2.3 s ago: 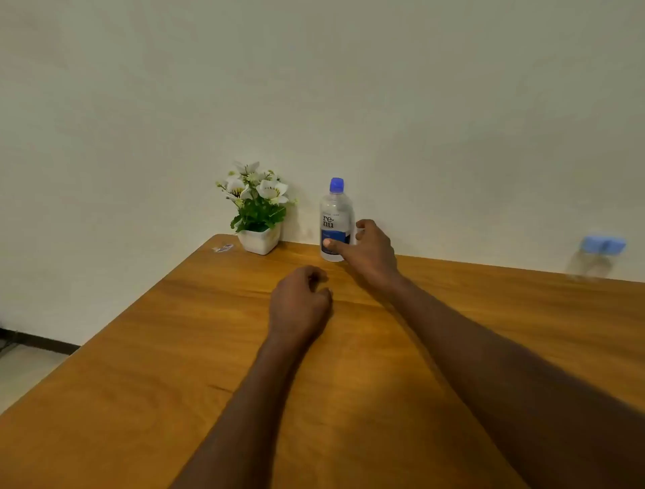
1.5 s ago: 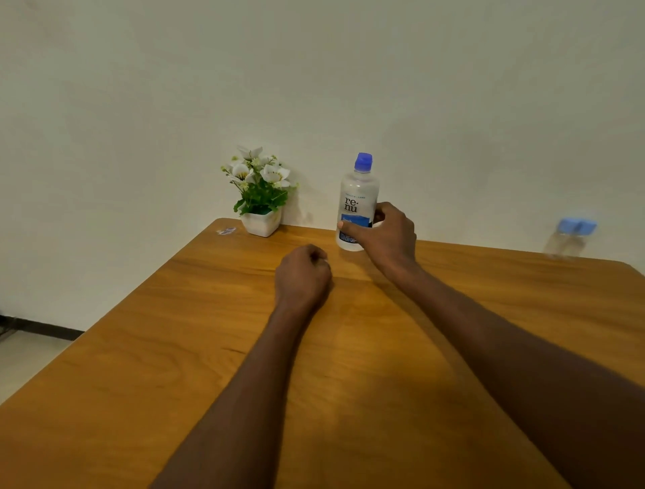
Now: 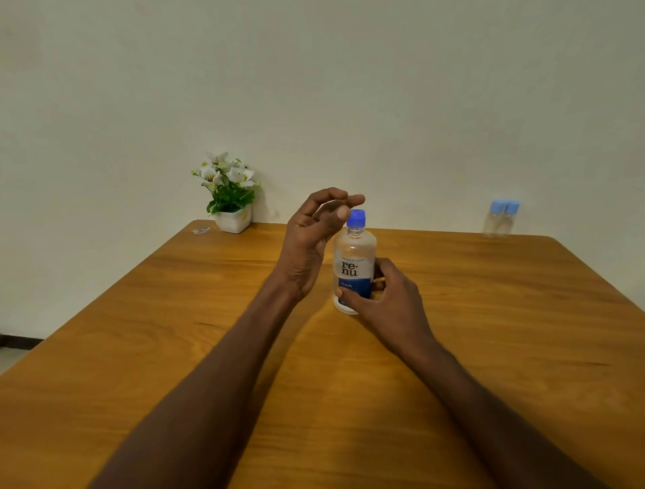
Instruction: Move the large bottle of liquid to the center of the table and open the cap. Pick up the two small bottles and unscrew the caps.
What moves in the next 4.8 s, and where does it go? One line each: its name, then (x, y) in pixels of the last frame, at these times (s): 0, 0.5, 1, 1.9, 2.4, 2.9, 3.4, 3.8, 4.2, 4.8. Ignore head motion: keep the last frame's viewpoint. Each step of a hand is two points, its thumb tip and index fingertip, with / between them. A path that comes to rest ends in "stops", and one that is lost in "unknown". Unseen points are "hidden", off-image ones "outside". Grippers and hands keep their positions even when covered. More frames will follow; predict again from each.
large clear Renu bottle: (355, 269) (356, 270) (355, 268) (345, 261) (340, 262) stops
dark blue bottle cap: (356, 218) (328, 206) (303, 286) stops
small clear bottle: (506, 225) (506, 225) (506, 225) (506, 225) (506, 225) (506, 225) (506, 225) (510, 223) (514, 223) (485, 247)
small light blue cap: (512, 208) (512, 208) (512, 208) (512, 208) (512, 208) (512, 208) (512, 208) (515, 207) (521, 206) (497, 227)
left hand: (346, 212)/(345, 199) (335, 211)/(318, 202) (316, 295)/(315, 279) (312, 297)/(303, 257) (305, 263)/(293, 272) (484, 265)/(483, 268) (481, 263)/(471, 254) (482, 262)/(471, 251) (481, 263)/(471, 253) (438, 257)/(438, 242)
right hand: (339, 289)/(365, 256) (340, 291)/(364, 259) (338, 294)/(368, 257) (332, 301)/(358, 266) (370, 298)/(388, 266) (522, 260)/(519, 252) (515, 234)/(528, 225) (503, 225)/(516, 225) (509, 225)/(517, 228) (479, 251)/(488, 247)

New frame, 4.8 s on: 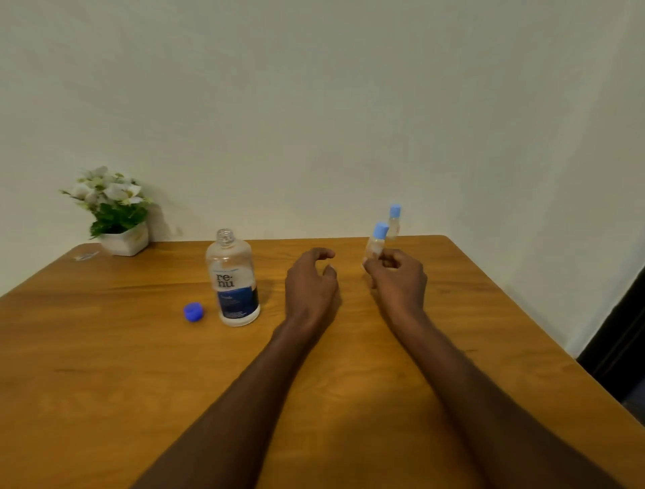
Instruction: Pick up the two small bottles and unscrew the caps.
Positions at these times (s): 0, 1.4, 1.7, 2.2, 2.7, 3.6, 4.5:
small clear bottle: (374, 251) (332, 277) (329, 281) (325, 280) (324, 280) (329, 280) (330, 281)
small light blue cap: (380, 232) (312, 267) (309, 266) (305, 266) stops
left hand: (330, 265)/(330, 250) (312, 271)/(316, 259) (312, 266)/(314, 258) (312, 267)/(313, 260) (310, 267)/(311, 260) (312, 269)/(311, 260) (314, 272)/(306, 259)
right hand: (366, 256)/(377, 251) (345, 276)/(337, 282) (342, 272)/(332, 288) (335, 279)/(329, 289) (333, 281)/(329, 285) (343, 273)/(334, 286) (344, 271)/(335, 280)

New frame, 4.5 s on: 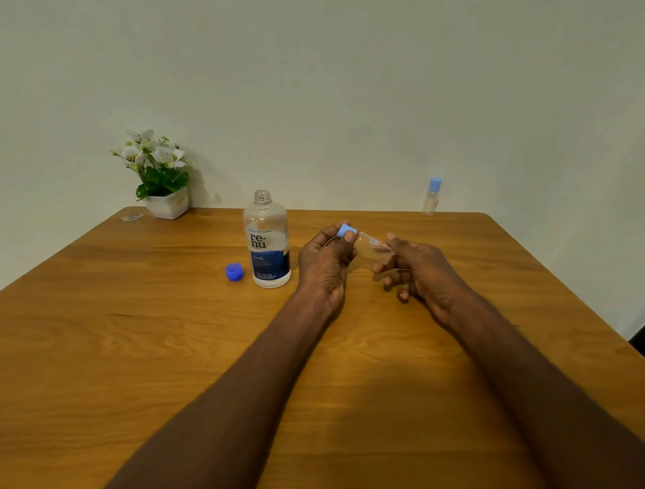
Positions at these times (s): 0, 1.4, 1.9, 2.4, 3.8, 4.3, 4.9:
small light blue cap: (347, 232) (349, 233) (352, 234) (339, 226) (249, 306) stops
left hand: (356, 237)/(348, 224) (357, 238)/(350, 225) (359, 240)/(352, 225) (349, 230)/(346, 224) (256, 312)/(227, 280) (286, 280)/(270, 279) (438, 233)/(440, 244)
right hand: (387, 238)/(377, 246) (387, 238)/(378, 245) (379, 250)/(380, 244) (368, 267)/(376, 240) (317, 294)/(318, 264) (355, 255)/(352, 250) (488, 238)/(475, 237)

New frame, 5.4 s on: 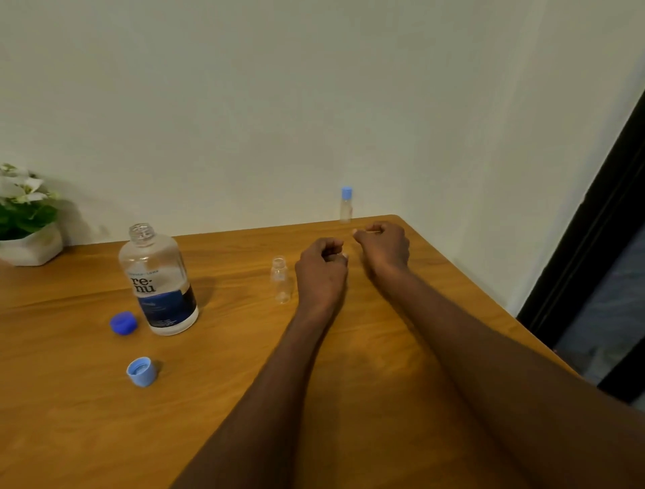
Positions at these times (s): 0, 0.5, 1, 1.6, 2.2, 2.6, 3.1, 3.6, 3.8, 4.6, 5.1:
small clear bottle: (346, 211) (345, 208) (383, 230) (364, 283) (362, 277) (364, 271) (357, 267) stops
small light blue cap: (347, 194) (346, 192) (379, 204) (343, 264) (342, 260) (343, 259) (334, 255) stops
left hand: (339, 254)/(338, 239) (343, 255)/(337, 237) (345, 242)/(344, 236) (346, 269)/(349, 260) (347, 266)/(340, 256) (351, 266)/(342, 252) (342, 262)/(332, 248) stops
right hand: (357, 226)/(368, 224) (334, 210)/(353, 210) (384, 232)/(376, 232) (376, 271)/(359, 292) (372, 268)/(357, 283) (381, 261)/(363, 276) (375, 264)/(361, 268) (373, 263)/(359, 264) (373, 262)/(360, 266) (368, 267)/(359, 262) (372, 260)/(358, 267)

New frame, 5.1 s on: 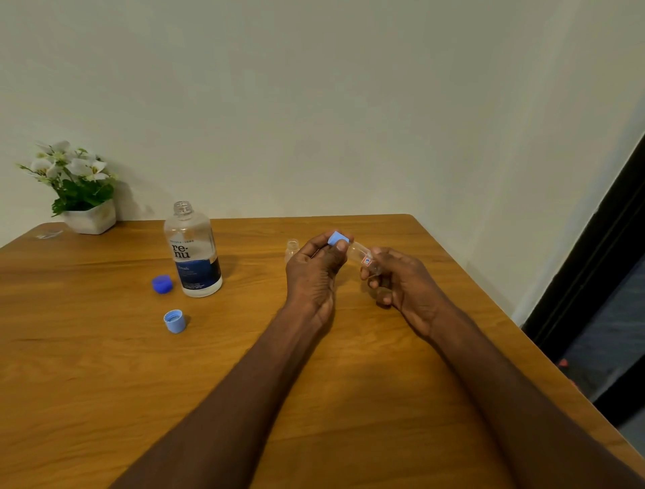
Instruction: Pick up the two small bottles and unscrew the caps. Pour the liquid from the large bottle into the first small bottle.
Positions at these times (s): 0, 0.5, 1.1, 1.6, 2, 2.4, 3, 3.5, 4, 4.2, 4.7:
large clear Renu bottle: (193, 252) (193, 252) (193, 252) (193, 252) (193, 252) (193, 252) (193, 252) (192, 256) (271, 262) (306, 269) (315, 268)
small clear bottle: (361, 256) (357, 259) (333, 259) (325, 259) (322, 251) (322, 251) (322, 251) (322, 251) hidden hidden hidden
small light blue cap: (339, 240) (338, 235) (263, 280) (276, 295) (206, 323) (170, 340) (164, 343) stops
left hand: (343, 248)/(336, 234) (342, 242)/(337, 229) (268, 279)/(259, 271) (277, 299)/(271, 291) (206, 328)/(204, 318) (157, 352)/(148, 331) (133, 278)/(135, 277) (146, 277)/(143, 270) (183, 271)/(172, 240) (250, 265)/(239, 228) (291, 266)/(290, 251)
right hand: (375, 248)/(363, 254) (359, 270)/(362, 254) (328, 268)/(331, 247) (315, 281)/(328, 258) (293, 285)/(297, 263) (281, 301)/(273, 297) (220, 278)/(237, 253) (164, 269)/(200, 240) (243, 270)/(273, 239) (280, 273)/(314, 242) (288, 269)/(322, 240)

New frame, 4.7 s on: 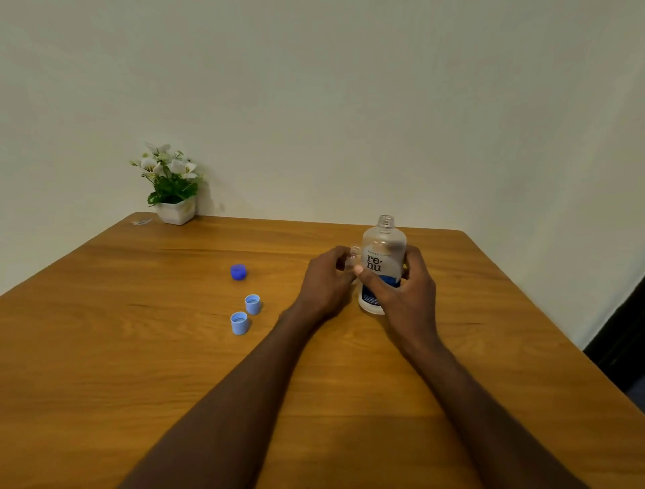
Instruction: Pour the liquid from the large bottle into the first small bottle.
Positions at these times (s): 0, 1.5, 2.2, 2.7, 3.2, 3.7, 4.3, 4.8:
large clear Renu bottle: (382, 267) (385, 263) (388, 265) (391, 264) stops
small clear bottle: (353, 262) (331, 266) (333, 269) (332, 270) stops
left hand: (355, 265)/(354, 251) (335, 277)/(329, 246) (336, 281)/(334, 251) (337, 282)/(334, 251) (334, 283)/(335, 253) stops
right hand: (360, 265)/(391, 243) (374, 284)/(389, 234) (380, 288)/(386, 235) (384, 289)/(386, 233) stops

